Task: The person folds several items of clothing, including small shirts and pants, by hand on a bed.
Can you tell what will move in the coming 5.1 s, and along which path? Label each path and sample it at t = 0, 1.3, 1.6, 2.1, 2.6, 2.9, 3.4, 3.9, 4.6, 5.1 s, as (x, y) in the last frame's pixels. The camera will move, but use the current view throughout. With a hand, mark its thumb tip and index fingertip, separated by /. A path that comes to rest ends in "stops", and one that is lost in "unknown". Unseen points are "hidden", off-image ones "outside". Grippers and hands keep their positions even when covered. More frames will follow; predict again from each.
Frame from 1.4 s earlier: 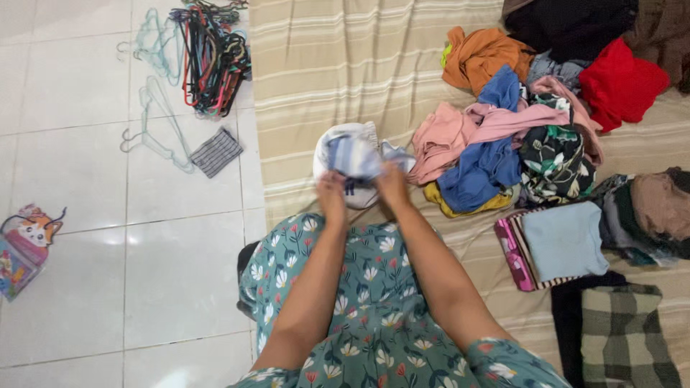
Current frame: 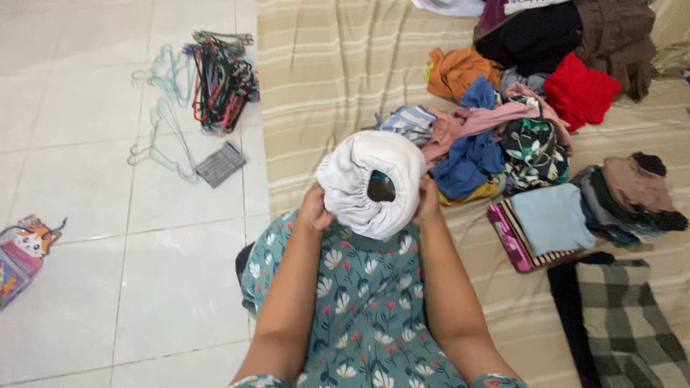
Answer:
teal and cream training pants with white lining: (373, 183) (327, 166) (346, 179) (360, 182) (372, 194) (374, 194) (384, 174) (366, 174) (373, 171) (358, 186)
left hand: (334, 180)/(344, 166) (351, 175)/(345, 162) (371, 193)/(364, 175) (368, 199)/(360, 179) (354, 182)/(360, 178) (337, 180)/(348, 173) (343, 174)/(354, 175) (314, 173)/(337, 167) (364, 184)/(354, 156) (320, 178)/(334, 170)
right hand: (422, 179)/(403, 170) (331, 188)/(328, 174) (380, 159)/(380, 160) (383, 160)/(366, 171) (393, 157)/(368, 163) (396, 154)/(371, 158) (421, 152)/(391, 145) (396, 154)/(373, 153) (398, 156)/(377, 155) (408, 152)/(405, 147)

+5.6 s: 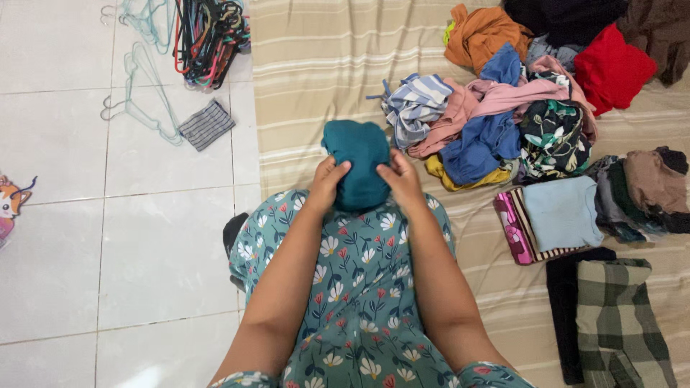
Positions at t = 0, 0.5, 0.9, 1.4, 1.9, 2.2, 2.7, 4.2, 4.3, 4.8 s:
teal and cream training pants with white lining: (357, 164) (418, 243) (418, 246) (423, 235) (414, 235) (473, 259) (435, 234) (454, 236) (506, 204) (626, 205)
left hand: (349, 163)/(356, 153) (393, 283)/(386, 261) (387, 270)/(369, 262) (423, 268)/(427, 226) (421, 271)/(424, 228) (451, 311)/(457, 253) (359, 225)/(347, 200) (417, 282)/(423, 239) (417, 278)/(424, 239) (417, 263)/(424, 229)
right hand: (380, 167)/(380, 152) (447, 280)/(442, 252) (435, 261)/(447, 240) (450, 248)/(465, 236) (433, 215)/(442, 202) (502, 245)/(498, 233) (437, 241)/(437, 227) (448, 256)/(442, 238) (498, 228)/(493, 218) (609, 205)/(604, 203)

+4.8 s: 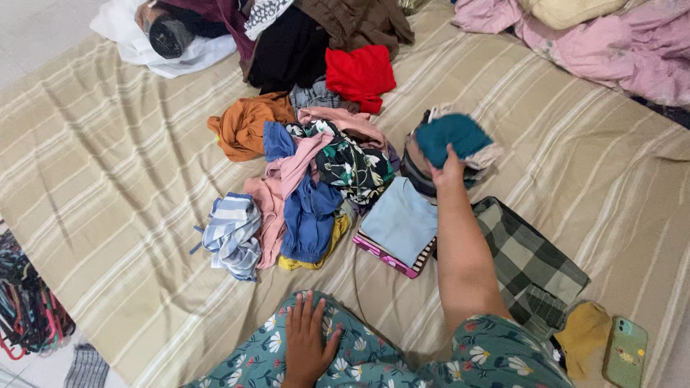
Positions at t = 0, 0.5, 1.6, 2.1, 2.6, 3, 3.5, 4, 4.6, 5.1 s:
teal and cream training pants with white lining: (455, 138) (457, 127) (454, 130) (441, 132) (461, 156) stops
blue and white striped shirt: (232, 234) (232, 234) (232, 234) (232, 234) (232, 234) (223, 236) (199, 345) outside outside outside
left hand: (338, 330)/(320, 299) (334, 320)/(317, 289) (331, 323)/(317, 296) (332, 322)/(318, 297) (338, 323)/(324, 298) (328, 314)/(314, 298) (219, 324)/(156, 319) (183, 348)/(189, 338) outside outside
right hand: (450, 138)/(449, 134) (461, 143)/(481, 150) (432, 167)/(431, 131) (401, 146)/(422, 112) (299, 251)/(291, 216) (270, 258)/(251, 242) (267, 233)/(247, 243) (266, 284)/(259, 253) (266, 274)/(247, 264) (356, 280)/(326, 268)

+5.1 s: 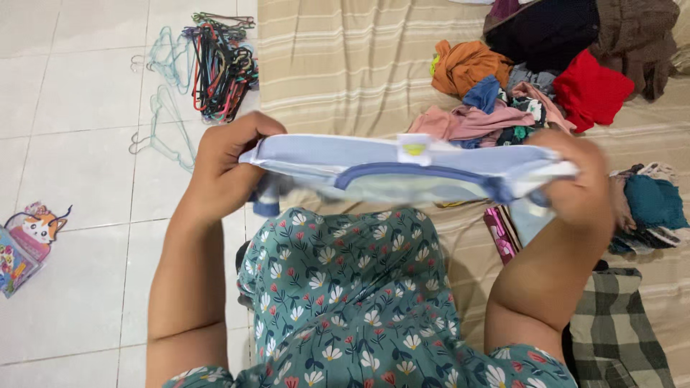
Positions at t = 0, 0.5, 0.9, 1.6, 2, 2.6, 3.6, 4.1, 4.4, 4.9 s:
blue and white striped shirt: (404, 172) (384, 166) (377, 152) (392, 169) (412, 174) (394, 192) (373, 161) (350, 168) (379, 182) (333, 181)
left hand: (258, 159)/(278, 141) (367, 177)/(365, 154) (379, 218)/(382, 206) (409, 204)/(412, 197) (387, 174)/(391, 144) (368, 196)/(376, 190) (319, 146)/(327, 138) (383, 208)/(392, 200) (384, 223)/(395, 210) (310, 162)/(313, 155)
right hand: (535, 176)/(519, 152) (440, 171)/(447, 149) (407, 220)/(411, 210) (395, 168)/(393, 159) (412, 151)/(407, 139) (388, 163)/(379, 149) (446, 144)/(452, 140) (367, 161)/(359, 156) (376, 153)/(365, 142) (366, 174)/(353, 171)

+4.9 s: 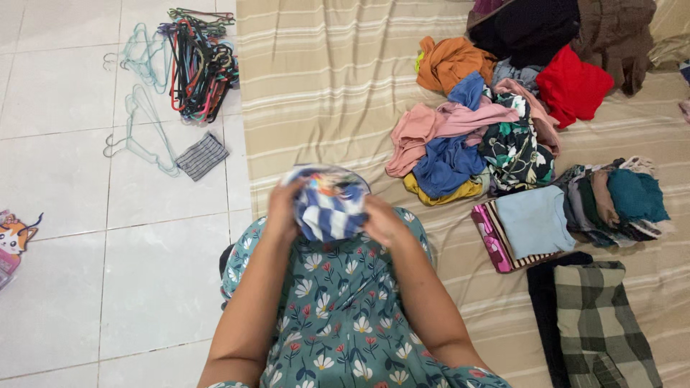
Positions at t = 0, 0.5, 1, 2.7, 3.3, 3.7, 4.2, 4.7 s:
blue and white striped shirt: (328, 203) (339, 182) (385, 160) (412, 71) (346, 137) (330, 155) (267, 116) (322, 94)
left hand: (303, 182)/(306, 175) (276, 169)/(270, 158) (299, 194)/(279, 177) (279, 51)/(275, 45) (249, 106)/(254, 93) (261, 185)/(264, 178) (129, 94)/(140, 84) (341, 202)/(350, 170)
right hand: (361, 193)/(347, 189) (405, 164)/(407, 150) (466, 106)/(486, 94) (509, 79)/(516, 72) (446, 92)/(443, 86) (395, 168)/(390, 160) (353, 81)/(345, 71) unknown

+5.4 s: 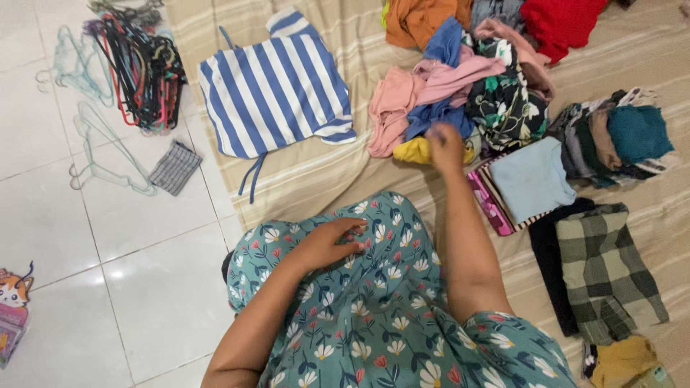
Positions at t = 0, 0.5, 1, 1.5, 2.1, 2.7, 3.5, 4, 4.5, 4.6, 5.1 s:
blue shorts: (440, 116) (511, 107) (354, 193) (290, 146) (287, 161) (289, 157) (322, 178) (303, 174) (314, 152) (316, 153) (292, 164)
left hand: (360, 249)/(365, 222) (368, 229)/(368, 205) (285, 95)/(288, 85) (268, 157)/(243, 137) (322, 200)/(316, 191) (290, 198)/(283, 178) (354, 244)/(354, 230) (274, 166)/(280, 173) (276, 175)/(282, 171) (304, 189)/(308, 189) (233, 177)/(242, 163)
right hand: (432, 136)/(436, 128) outside (387, 115)/(366, 93) (402, 126)/(387, 112) (328, 206)/(324, 197) (292, 159)/(293, 143) (317, 153)/(313, 139) (283, 176)/(279, 160) (354, 139)/(335, 129) (356, 139)/(336, 127) (361, 151)/(345, 142)

